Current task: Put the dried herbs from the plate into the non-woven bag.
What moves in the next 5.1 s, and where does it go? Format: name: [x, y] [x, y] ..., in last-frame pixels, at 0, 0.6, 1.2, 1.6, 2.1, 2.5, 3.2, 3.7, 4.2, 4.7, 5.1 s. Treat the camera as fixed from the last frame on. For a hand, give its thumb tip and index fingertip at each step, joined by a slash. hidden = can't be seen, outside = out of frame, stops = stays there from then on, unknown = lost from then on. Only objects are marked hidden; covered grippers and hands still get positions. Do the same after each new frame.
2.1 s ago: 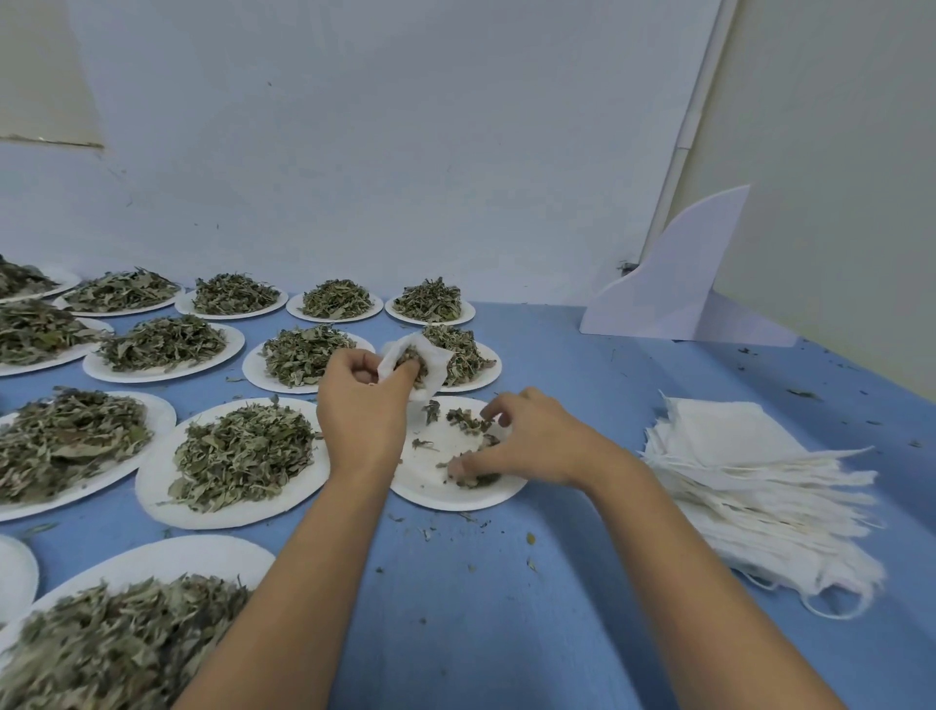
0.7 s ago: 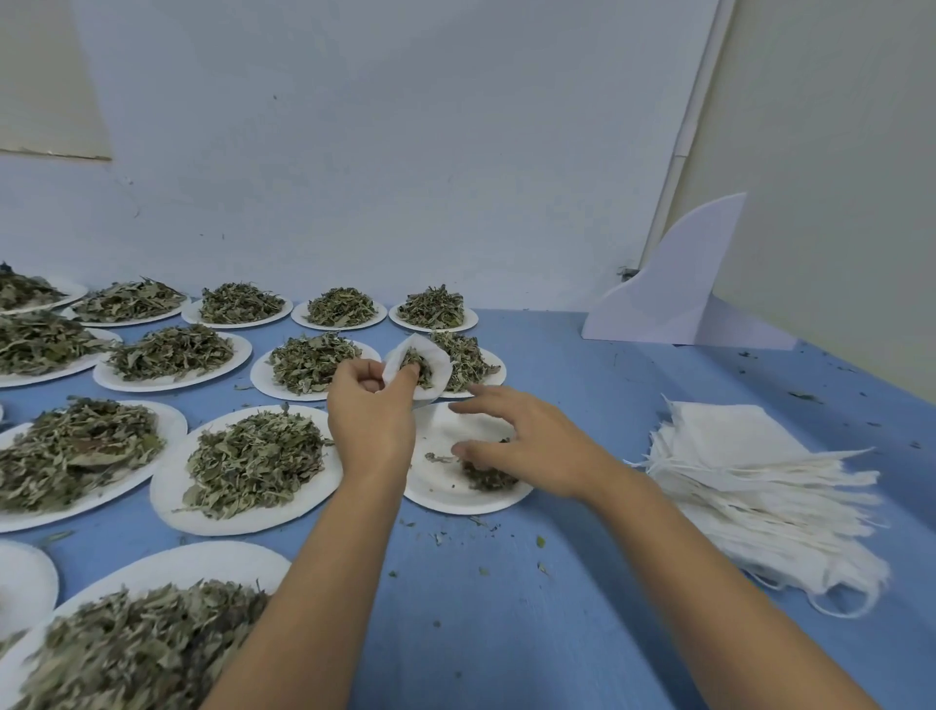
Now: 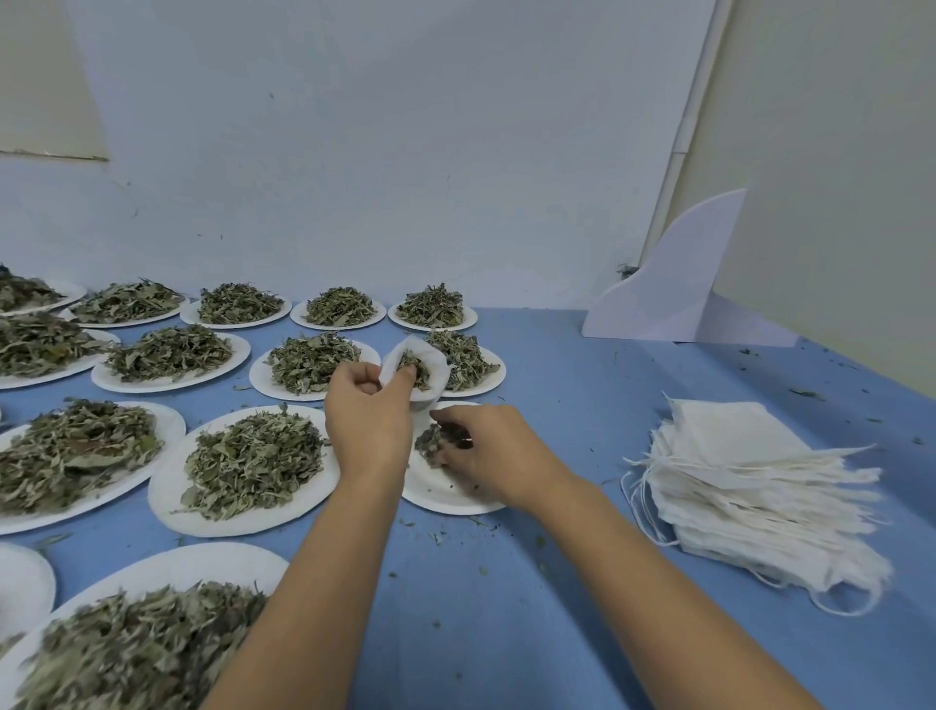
white non-woven drawstring bag: [415, 367] [412, 367] [438, 374] [458, 390] [448, 390] [444, 383] [455, 383] [426, 386] [414, 382] [420, 386] [433, 377]
small bunch of dried herbs: [445, 441] [435, 458] [488, 400] [497, 416] hidden hidden hidden hidden hidden hidden hidden
left hand: [410, 359]/[389, 373] [405, 358]/[385, 372] [439, 371]/[414, 373] [486, 420]/[478, 398] [478, 404]/[460, 401] [469, 382]/[439, 392] [462, 383]/[436, 392] [414, 381]/[401, 395] [405, 377]/[387, 394] [417, 376]/[395, 392] [417, 387]/[411, 380]
right hand: [440, 446]/[429, 406] [433, 451]/[427, 455] [475, 388]/[476, 374] [487, 397]/[483, 387] [475, 397]/[454, 387] [475, 387]/[468, 376] [482, 381]/[482, 384] [457, 441]/[488, 433] [466, 457]/[455, 463] [445, 442]/[462, 461] [465, 382]/[460, 373]

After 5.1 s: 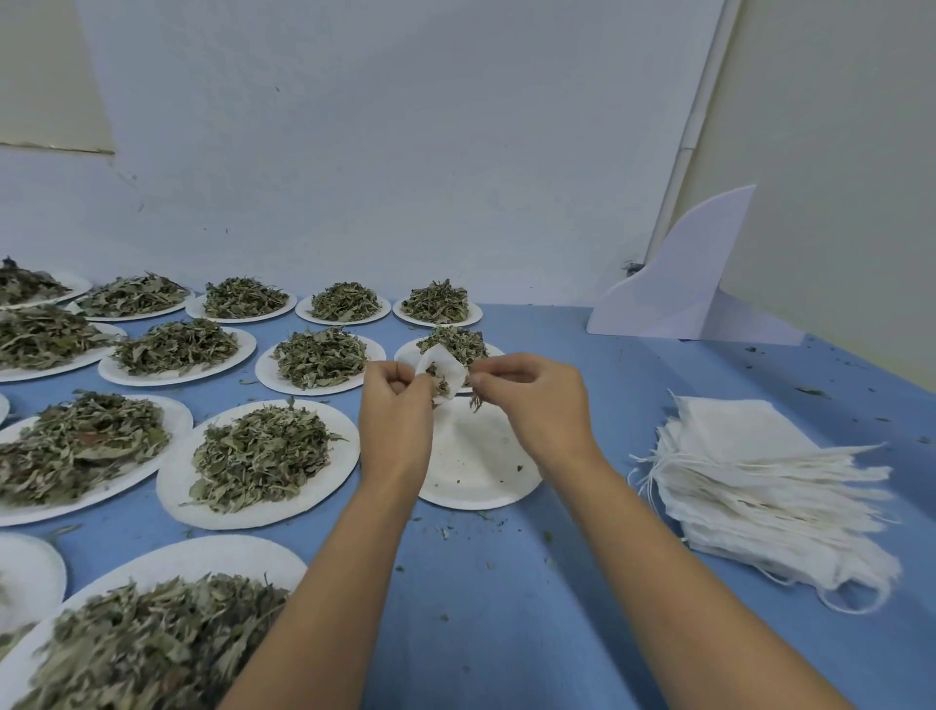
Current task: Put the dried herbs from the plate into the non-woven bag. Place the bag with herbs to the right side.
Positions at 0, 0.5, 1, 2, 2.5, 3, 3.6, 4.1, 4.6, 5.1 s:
white non-woven drawstring bag: [440, 372] [465, 376] [471, 378] [462, 363] [444, 369] [485, 372] [587, 314] [607, 292] [611, 343] [638, 341]
left hand: [424, 381]/[419, 375] [494, 413]/[483, 383] [481, 379]/[457, 387] [463, 373]/[441, 394] [427, 394]/[418, 400] [462, 378]/[456, 384] [553, 325]/[558, 319] [592, 312]/[602, 280] [599, 370]/[603, 332] [625, 363]/[631, 350]
right hand: [472, 377]/[467, 368] [489, 370]/[493, 364] [495, 366]/[489, 351] [475, 377]/[474, 374] [455, 396]/[465, 396] [511, 371]/[495, 363] [607, 316]/[625, 316] [616, 299]/[590, 303] [624, 356]/[640, 337] [655, 346]/[655, 360]

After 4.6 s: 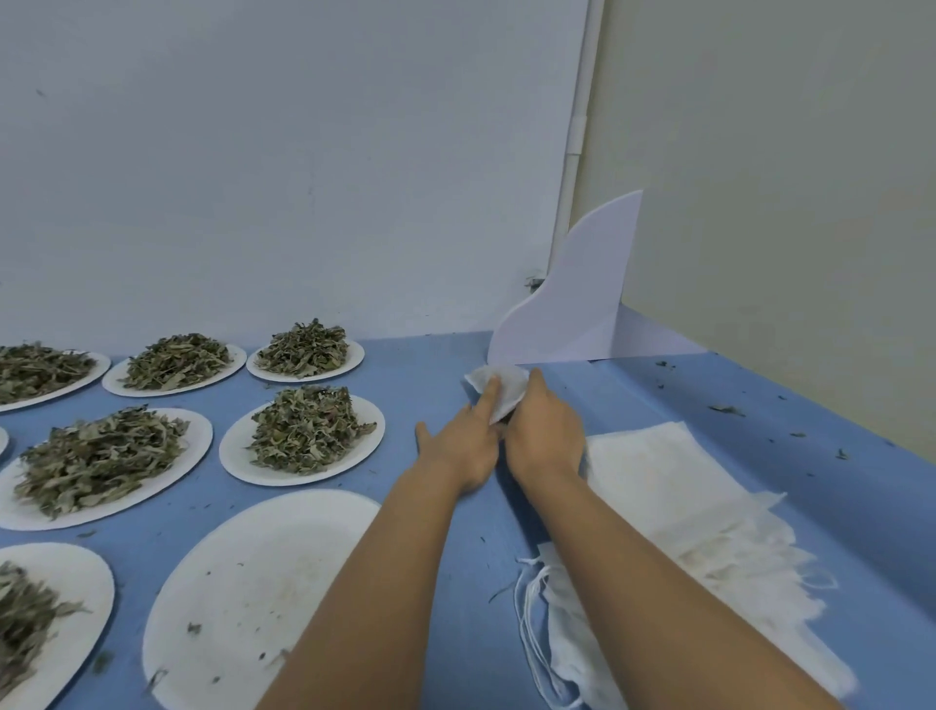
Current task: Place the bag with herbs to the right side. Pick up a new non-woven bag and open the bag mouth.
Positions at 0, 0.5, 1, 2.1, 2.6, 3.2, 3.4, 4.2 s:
white non-woven drawstring bag: [500, 388] [517, 392] [516, 405] stops
white non-woven drawstring bag: hidden hidden [641, 512] [362, 478] [323, 503] [294, 480] [310, 457] [330, 451]
left hand: [493, 420]/[495, 371] [511, 420]/[520, 398] [519, 471]/[548, 466] [335, 520]/[338, 530] [238, 420]/[256, 451] [252, 432]/[253, 433] [283, 464]/[276, 452] [255, 451]/[266, 442]
right hand: [520, 399]/[538, 373] [546, 393]/[547, 410] [627, 490]/[637, 502] [414, 418]/[412, 391] [359, 481]/[347, 448] [303, 436]/[323, 462] [350, 462]/[345, 445] [403, 427]/[384, 420]

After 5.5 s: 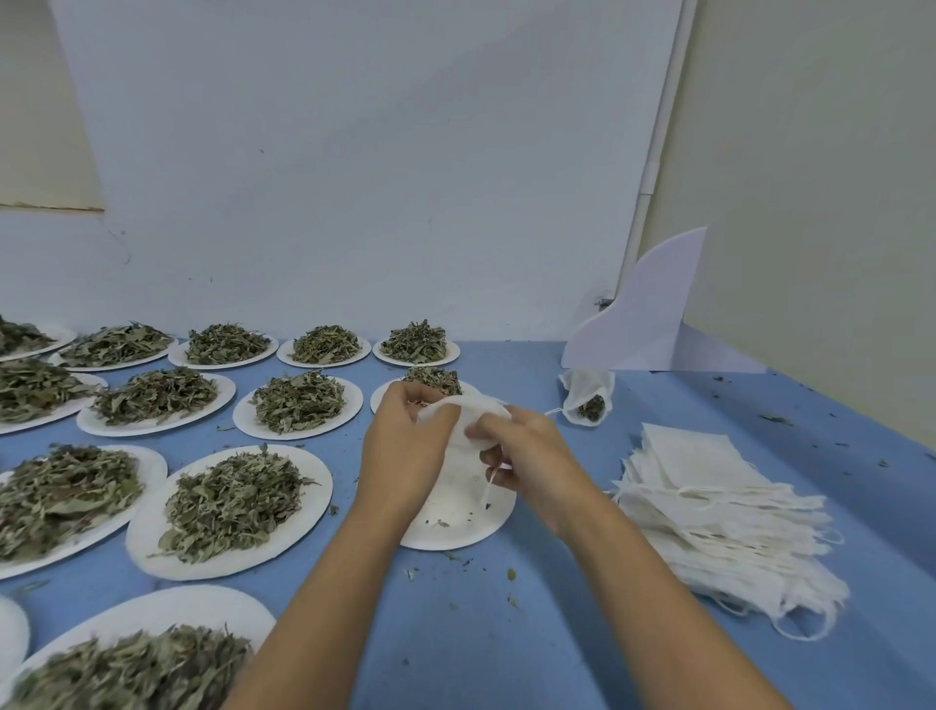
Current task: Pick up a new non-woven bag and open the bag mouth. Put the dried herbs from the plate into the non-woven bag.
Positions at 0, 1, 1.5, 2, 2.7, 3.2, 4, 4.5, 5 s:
white non-woven drawstring bag: [464, 423] [459, 407] [451, 390] [442, 370] [413, 354] [374, 367] [353, 366] [353, 366] [367, 375]
white paper plate of dried herbs: [137, 669] [137, 669] [148, 678] [159, 687] [401, 511] [435, 486] [442, 490] stops
left hand: [448, 404]/[444, 394] [418, 400]/[435, 392] unknown
right hand: [466, 431]/[466, 429] [460, 405]/[481, 368] unknown

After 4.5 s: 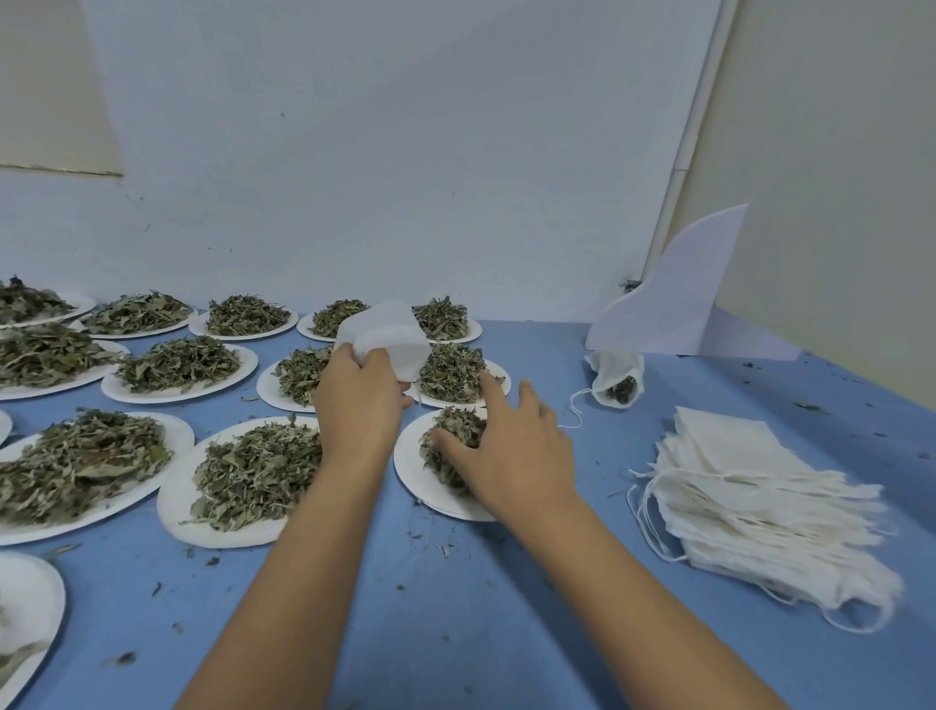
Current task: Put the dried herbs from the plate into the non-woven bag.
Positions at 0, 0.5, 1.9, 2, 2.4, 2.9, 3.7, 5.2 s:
white non-woven drawstring bag: [386, 337] [400, 346] [441, 360] [443, 368] [453, 371] [446, 366] [424, 363] [466, 358]
left hand: [369, 351]/[389, 346] [389, 355]/[403, 349] [434, 366]/[419, 329] [440, 362]/[430, 323] [454, 358]/[462, 361] [536, 435]/[525, 372] [509, 383]/[491, 358] [442, 393]/[450, 376]
right hand: [439, 430]/[485, 376] [493, 431]/[489, 428] [487, 382]/[485, 361] [485, 381]/[483, 360] [487, 391]/[475, 375] [524, 388]/[504, 368] [506, 352]/[497, 362] [492, 395]/[486, 395]

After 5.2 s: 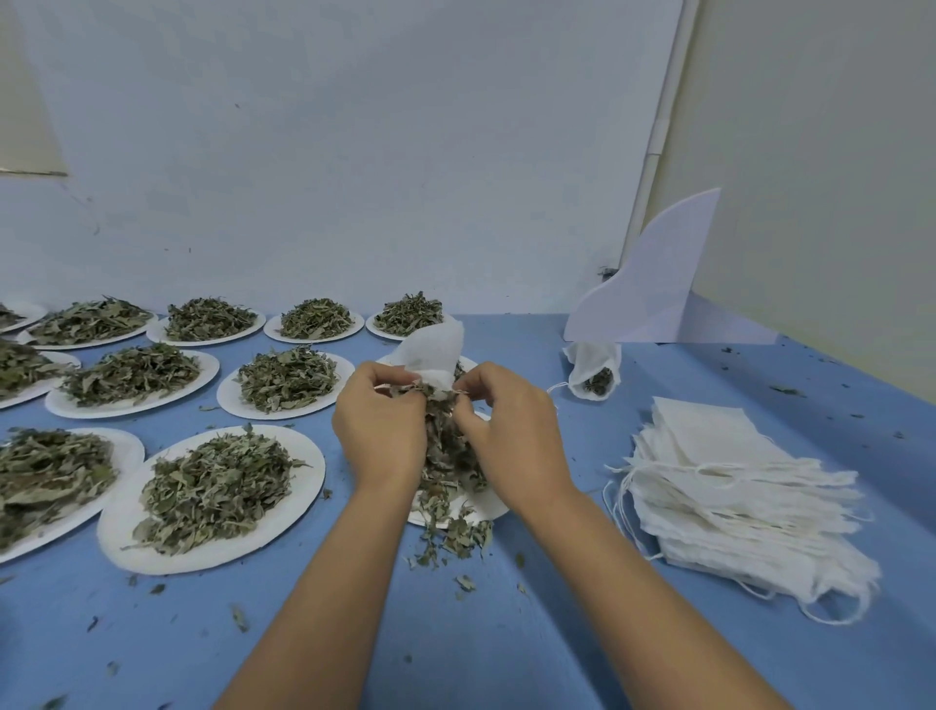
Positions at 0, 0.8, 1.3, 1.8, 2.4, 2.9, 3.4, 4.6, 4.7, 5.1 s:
white non-woven drawstring bag: [430, 357] [446, 358] [432, 352] [461, 367] [424, 378] [407, 359] [409, 363] [409, 365] [409, 364] [427, 364]
left hand: [407, 394]/[413, 376] [458, 389]/[437, 373] [415, 381]/[404, 375] [462, 415]/[461, 368] [412, 385]/[406, 370] [412, 365]/[386, 365] [409, 371]/[391, 372] [407, 370]/[393, 368] [398, 372]/[392, 362] [412, 369]/[418, 362]
right hand: [459, 395]/[453, 395] [466, 392]/[465, 389] [441, 396]/[444, 389] [486, 374]/[486, 376] [436, 400]/[438, 399] [406, 482]/[442, 504] [434, 497]/[425, 489] [462, 460]/[455, 451] [473, 445]/[461, 443] [455, 389]/[462, 371]

